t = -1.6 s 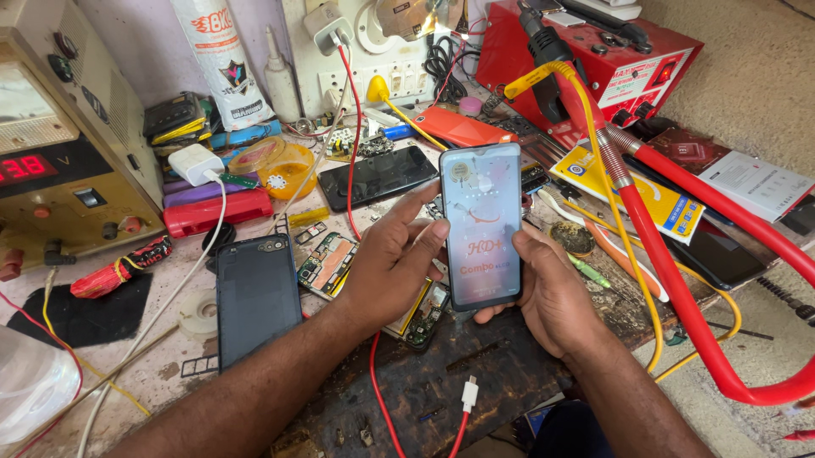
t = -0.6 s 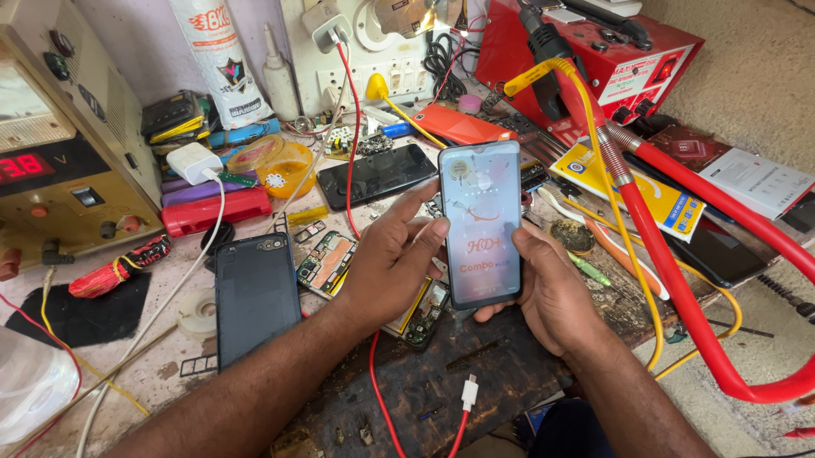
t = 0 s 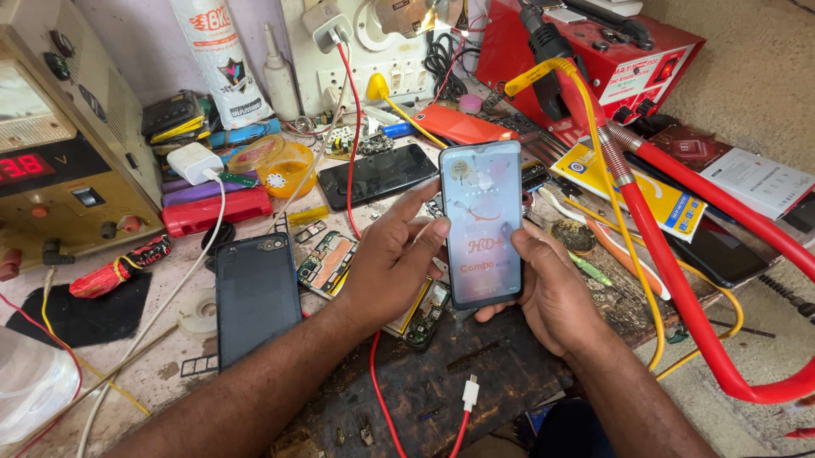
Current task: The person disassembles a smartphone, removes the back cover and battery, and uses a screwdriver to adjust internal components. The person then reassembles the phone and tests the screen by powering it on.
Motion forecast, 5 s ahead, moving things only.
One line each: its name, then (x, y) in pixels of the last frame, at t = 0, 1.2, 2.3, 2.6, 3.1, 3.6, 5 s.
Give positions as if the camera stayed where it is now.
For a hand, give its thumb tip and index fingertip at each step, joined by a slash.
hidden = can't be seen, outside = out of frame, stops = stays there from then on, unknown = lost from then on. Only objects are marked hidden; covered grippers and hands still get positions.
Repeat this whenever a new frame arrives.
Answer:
black smartphone with working screen: (484, 224) (481, 224) (483, 226) (483, 226) (484, 227) (482, 225) (471, 212)
left hand: (446, 225)/(446, 181) (444, 227)/(440, 181) (446, 228)/(443, 183) (447, 229)/(445, 182) (450, 230)/(447, 182) (446, 227)/(442, 182) (430, 211)/(437, 171)
right hand: (521, 228)/(481, 224) (482, 267)/(470, 229) (475, 266)/(473, 229) (477, 257)/(471, 232) (476, 254)/(471, 232) (499, 250)/(473, 227) (485, 291)/(480, 219)

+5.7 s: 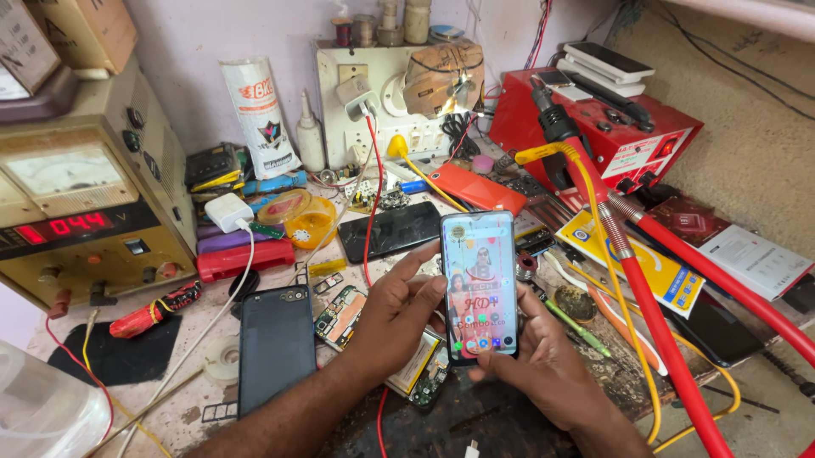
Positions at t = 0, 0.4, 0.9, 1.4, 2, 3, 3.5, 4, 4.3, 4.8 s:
black smartphone with working screen: (480, 286) (478, 288) (461, 288) (468, 300) (470, 300) (459, 298) (444, 287) (399, 250) (389, 251) (446, 271)
white yellow-edged battery with green pull tab: hidden hidden (464, 300) (471, 314) (472, 314) (462, 310) (491, 284) (495, 293) (476, 306) (467, 309)
left hand: (442, 284)/(447, 246) (448, 280)/(444, 240) (418, 262)/(493, 282) (418, 268)/(497, 279) (426, 272)/(494, 284) (418, 265)/(484, 282) (404, 258)/(477, 272) (380, 232)/(407, 220) (367, 232)/(405, 223) (402, 248)/(463, 251)
right hand: (477, 355)/(485, 283) (498, 332)/(489, 286) (464, 349)/(466, 306) (488, 287)/(494, 263) (491, 294)/(505, 271) (487, 296)/(508, 277) (529, 261)/(518, 262) (501, 293)/(500, 265) (473, 305)/(475, 272) (533, 278)/(506, 274)

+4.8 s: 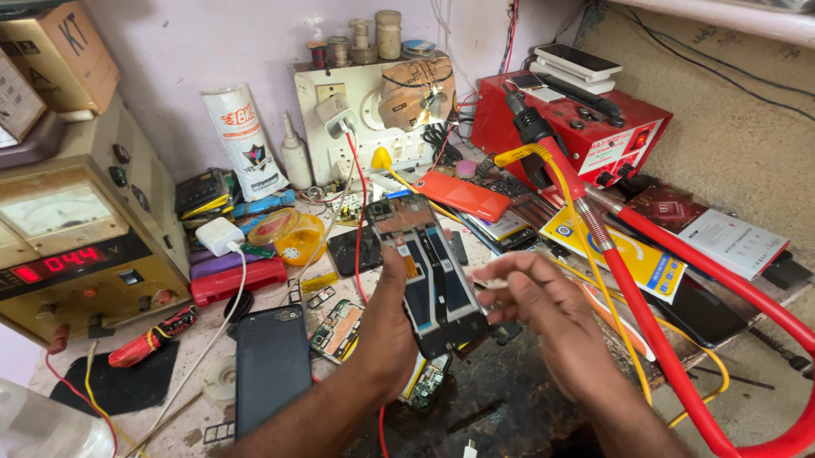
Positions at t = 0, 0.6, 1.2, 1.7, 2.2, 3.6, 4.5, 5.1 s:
black smartphone with working screen: (428, 275) (465, 274) (464, 293) (464, 293) (464, 293) (464, 293) (464, 293) (452, 291)
opened phone chassis with silver midframe: (369, 349) (369, 349) (360, 360) (456, 291) (396, 302) (402, 305) (383, 308) (379, 300)
white yellow-edged battery with green pull tab: (448, 315) (424, 330) stops
white yellow-edged battery with green pull tab: (410, 377) (410, 377) (375, 357) (466, 294) (410, 312) (417, 316) (472, 293) (465, 292)
left hand: (384, 255)/(446, 253) (398, 234)/(405, 233) (351, 203)/(372, 210) (329, 204)/(352, 216) (346, 255)/(435, 249) (355, 256)/(438, 257) (373, 254)/(397, 266) (374, 267)/(381, 266)
right hand: (514, 274)/(489, 272) (466, 324)/(488, 286) (387, 412)/(406, 311) (455, 315)/(496, 270) (440, 282)/(445, 265) (447, 295)/(456, 297) (471, 290)/(478, 255) (455, 324)/(485, 257)

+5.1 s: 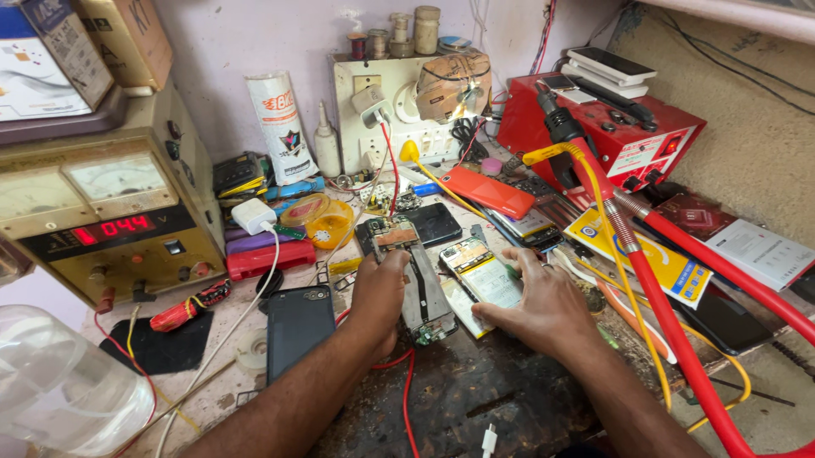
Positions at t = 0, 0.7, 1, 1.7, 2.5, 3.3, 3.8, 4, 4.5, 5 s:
black smartphone with working screen: (486, 280) (516, 215) (527, 208) (527, 208) hidden (520, 214) (486, 249) (455, 270) (461, 285) (497, 301)
opened phone chassis with silver midframe: (415, 282) (434, 284) (460, 309) (462, 319) (434, 310) (410, 305) (421, 319) (416, 308) stops
white yellow-edged battery with green pull tab: (493, 285) (524, 221) (534, 217) (534, 217) hidden (520, 217) (489, 254) (462, 279) (460, 298) (505, 332)
left hand: (402, 255)/(408, 255) (424, 256)/(443, 247) (444, 256)/(467, 266) (444, 255)/(452, 287) (425, 247)/(433, 259) (402, 262)/(393, 244) (431, 265)/(409, 244) (438, 247)/(445, 243) (437, 262)/(449, 252) (499, 306)/(501, 266)
right hand: (478, 316)/(511, 254) (497, 223)/(537, 188) (459, 237)/(450, 229) (434, 199)/(456, 244) (473, 183)/(487, 173) (499, 240)/(537, 218) (475, 276)/(506, 261) (453, 314)/(481, 287) (509, 285)/(503, 277) (517, 287)/(521, 268)

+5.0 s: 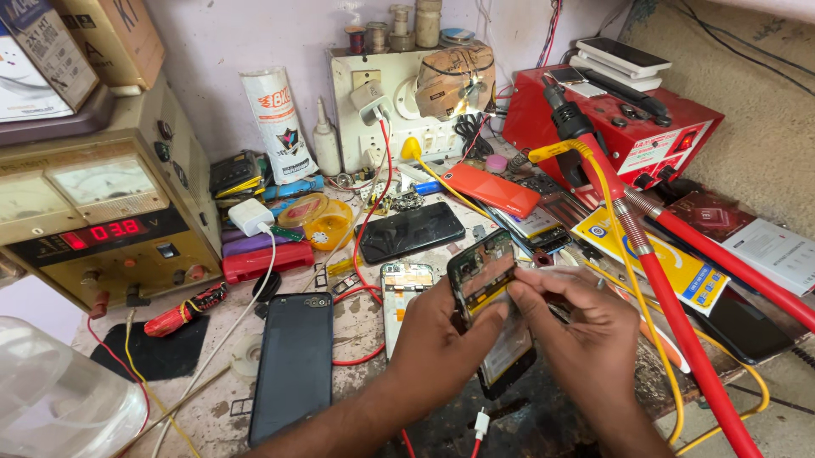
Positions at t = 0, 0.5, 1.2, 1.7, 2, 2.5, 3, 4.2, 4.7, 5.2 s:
black smartphone with working screen: (494, 314) (518, 320) (513, 321) (510, 324) (515, 333) (509, 315) (526, 295) (535, 366) (510, 400) (505, 388)
white yellow-edged battery with green pull tab: (506, 341) (536, 355) (527, 363) (517, 347) (521, 355) (516, 322) (526, 307) (544, 370) (525, 400) (516, 385)
left hand: (499, 313)/(502, 270) (530, 333)/(526, 272) (524, 328)/(519, 270) (512, 312)/(517, 267) (516, 318)/(523, 277) (491, 289)/(501, 271) (509, 319)/(505, 299) outside/(436, 439) (424, 395)/(426, 349) (422, 361)/(419, 355)
right hand: (518, 292)/(523, 272) (549, 296)/(560, 279) (541, 302)/(546, 279) (542, 312)/(527, 279) (548, 320)/(542, 284) (543, 341)/(525, 312) (543, 323)/(527, 306) (563, 364)/(542, 347) (539, 430)/(515, 363) (534, 421)/(523, 342)

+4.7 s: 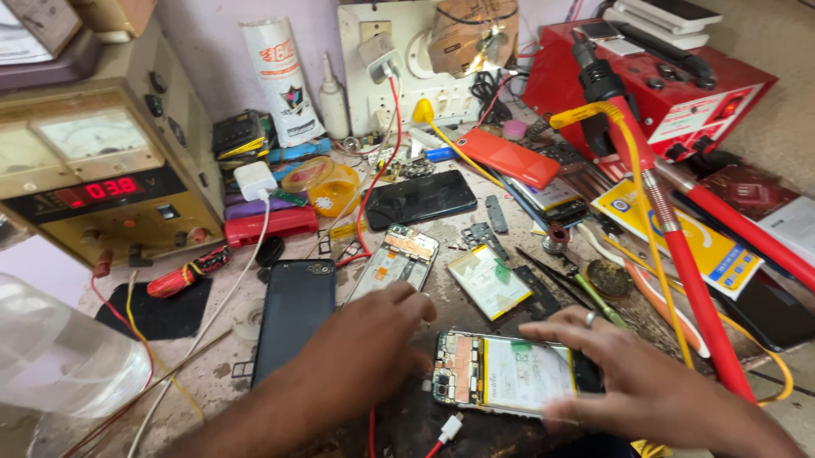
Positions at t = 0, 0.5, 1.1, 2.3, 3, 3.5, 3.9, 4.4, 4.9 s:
black smartphone with working screen: (513, 375) (508, 362) (506, 366) (501, 364) (513, 368) (506, 366) (501, 361) (498, 371) (480, 373)
white yellow-edged battery with green pull tab: (528, 375) (521, 360) (518, 364) (514, 362) (525, 367) (517, 363) (509, 359) (505, 368) (497, 368)
green precision screwdriver: (595, 296) (595, 296) (566, 258) (538, 233) (509, 246) (503, 248) (527, 243) (566, 261) (530, 260)
left hand: (424, 366)/(428, 320) (424, 331)/(421, 325) (425, 322)/(426, 313) (455, 423)/(441, 328) (505, 450)/(501, 375) (500, 452)/(497, 380) (485, 393)/(473, 343) (478, 419)/(438, 348) (404, 339)/(406, 330)
right hand: (542, 406)/(521, 337) (538, 396)/(531, 316) (579, 287)/(574, 249) (531, 242)/(537, 233) (498, 271)/(529, 219) (495, 274)/(521, 223) (518, 265)/(561, 206) (549, 281)/(604, 219) (515, 282)/(565, 217)

